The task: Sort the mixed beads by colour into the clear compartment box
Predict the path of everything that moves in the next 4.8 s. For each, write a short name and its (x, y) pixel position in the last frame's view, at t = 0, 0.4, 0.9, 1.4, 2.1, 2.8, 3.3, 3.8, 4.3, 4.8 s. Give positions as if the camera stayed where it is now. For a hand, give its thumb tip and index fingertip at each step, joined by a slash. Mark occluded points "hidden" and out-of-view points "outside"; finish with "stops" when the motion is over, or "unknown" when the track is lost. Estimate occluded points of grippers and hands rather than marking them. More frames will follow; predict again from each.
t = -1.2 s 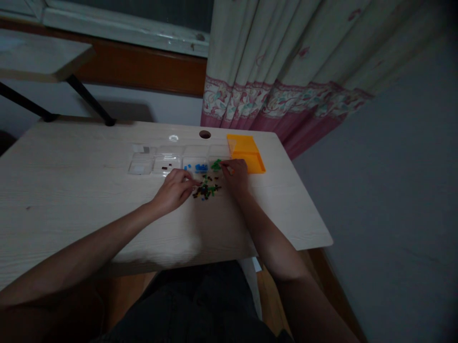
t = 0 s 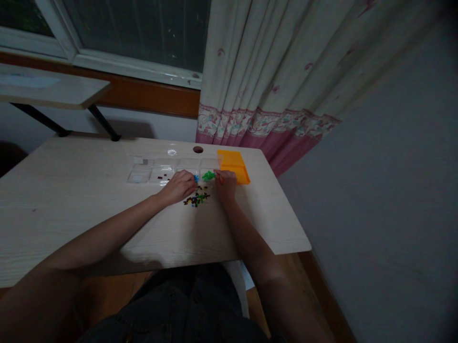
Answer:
left hand: (197, 188)/(196, 189) (206, 173)/(204, 174) (199, 177)/(200, 176) (195, 186)/(196, 185) (192, 187)/(193, 188) (191, 191)/(193, 188) (194, 189)/(193, 187) (197, 187)/(193, 187) (191, 190)/(195, 190) (191, 196)/(192, 192)
right hand: (216, 174)/(213, 171) (211, 176)/(210, 174) (199, 188)/(199, 187) (199, 191)/(198, 190) (197, 191)/(198, 191) (199, 192)/(198, 189) (200, 189)/(199, 189) (214, 176)/(211, 176) (217, 174)/(215, 175) (207, 180)/(205, 180)

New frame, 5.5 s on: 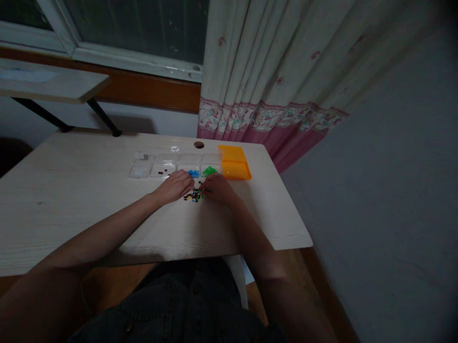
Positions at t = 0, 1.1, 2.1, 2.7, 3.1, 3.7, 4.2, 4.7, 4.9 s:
small green bead: hidden (192, 181) (207, 169) hidden hidden hidden hidden hidden hidden
left hand: (194, 188)/(191, 187) (190, 181)/(191, 181) (205, 171)/(208, 171) (206, 176)/(211, 171) (203, 179)/(204, 176) (199, 177)/(203, 175) (199, 176)/(201, 175) stops
right hand: (203, 192)/(199, 189) (200, 191)/(197, 190) (212, 175)/(211, 176) (212, 171)/(211, 173) (204, 175)/(204, 177) (208, 173)/(206, 174) (219, 169)/(218, 171) (222, 171)/(221, 173) (219, 170)/(218, 170)

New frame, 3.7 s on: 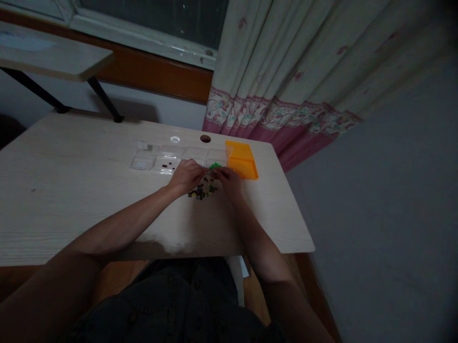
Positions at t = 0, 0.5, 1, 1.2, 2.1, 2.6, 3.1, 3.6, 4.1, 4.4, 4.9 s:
small yellow bead: (211, 171) (226, 168) (226, 168) hidden hidden hidden hidden hidden hidden hidden hidden
left hand: (205, 174)/(209, 171) (205, 172)/(207, 171) (205, 172)/(204, 173) (205, 172)/(203, 173) (205, 173)/(204, 174) (204, 173)/(203, 175) (207, 176)/(206, 177) (209, 188)/(211, 185) (210, 186)/(210, 186) (206, 175)/(207, 175) (206, 172)/(204, 173)
right hand: (215, 170)/(212, 171) (226, 166)/(225, 168) (228, 168)/(227, 170) (226, 167)/(224, 167) (208, 176)/(206, 175) (208, 178)/(205, 177) (225, 168)/(223, 170) (226, 168)/(223, 168) (224, 168)/(221, 167) (218, 171)/(214, 168) (209, 176)/(207, 173)

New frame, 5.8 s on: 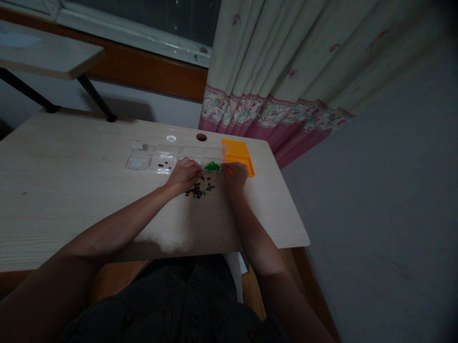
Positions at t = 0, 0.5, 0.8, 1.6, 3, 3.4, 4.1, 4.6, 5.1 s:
left hand: (202, 173)/(202, 174) (205, 178)/(204, 178) (208, 186)/(210, 184) (207, 190)/(208, 188) (202, 169)/(200, 172) (201, 168)/(200, 173) (205, 174)/(205, 175) (209, 189)/(210, 187) (210, 187)/(208, 187)
right hand: (224, 164)/(223, 166) (225, 164)/(222, 165) (224, 164)/(222, 165) (222, 165)/(220, 165) (205, 174)/(202, 173) (205, 174)/(203, 172) (222, 165)/(219, 165) stops

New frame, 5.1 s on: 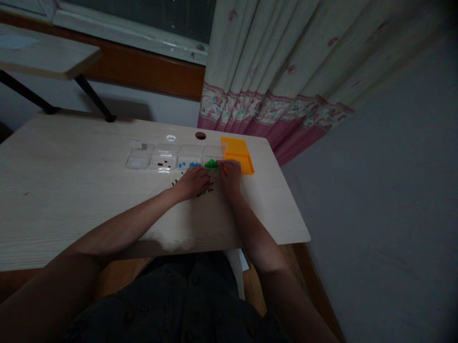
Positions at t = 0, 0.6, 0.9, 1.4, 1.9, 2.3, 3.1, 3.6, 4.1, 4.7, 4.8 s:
left hand: (210, 185)/(208, 185) (201, 167)/(200, 169) (201, 167)/(200, 170) (202, 168)/(201, 171) (201, 167)/(200, 170) (202, 169)/(201, 172) (201, 197)/(200, 191) (197, 187)/(196, 186) stops
right hand: (220, 163)/(217, 162) (207, 171)/(203, 168) (206, 171)/(202, 169) (205, 172)/(202, 171) (219, 163)/(218, 164) (222, 163)/(220, 165) (218, 164)/(217, 165) (217, 163)/(216, 165) stops

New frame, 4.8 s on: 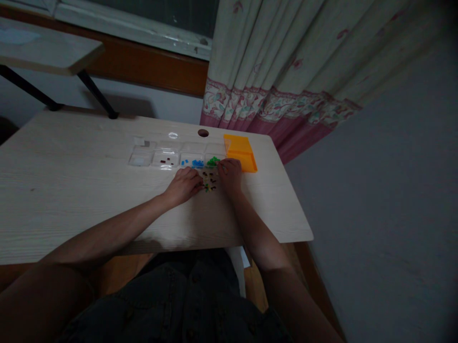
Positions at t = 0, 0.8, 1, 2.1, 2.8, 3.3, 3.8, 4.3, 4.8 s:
left hand: (202, 186)/(201, 185) (194, 171)/(192, 176) (194, 171)/(193, 176) (194, 173)/(194, 178) (204, 193)/(207, 188) (204, 191)/(206, 190) (201, 181)/(201, 182) (192, 170)/(193, 175) (193, 170)/(194, 176)
right hand: (218, 162)/(216, 164) (198, 177)/(195, 173) (197, 178)/(194, 174) (223, 160)/(222, 162) (220, 161)/(218, 162) (219, 161)/(217, 163) (216, 163)/(213, 164) (196, 178)/(194, 174) (205, 171)/(202, 171)

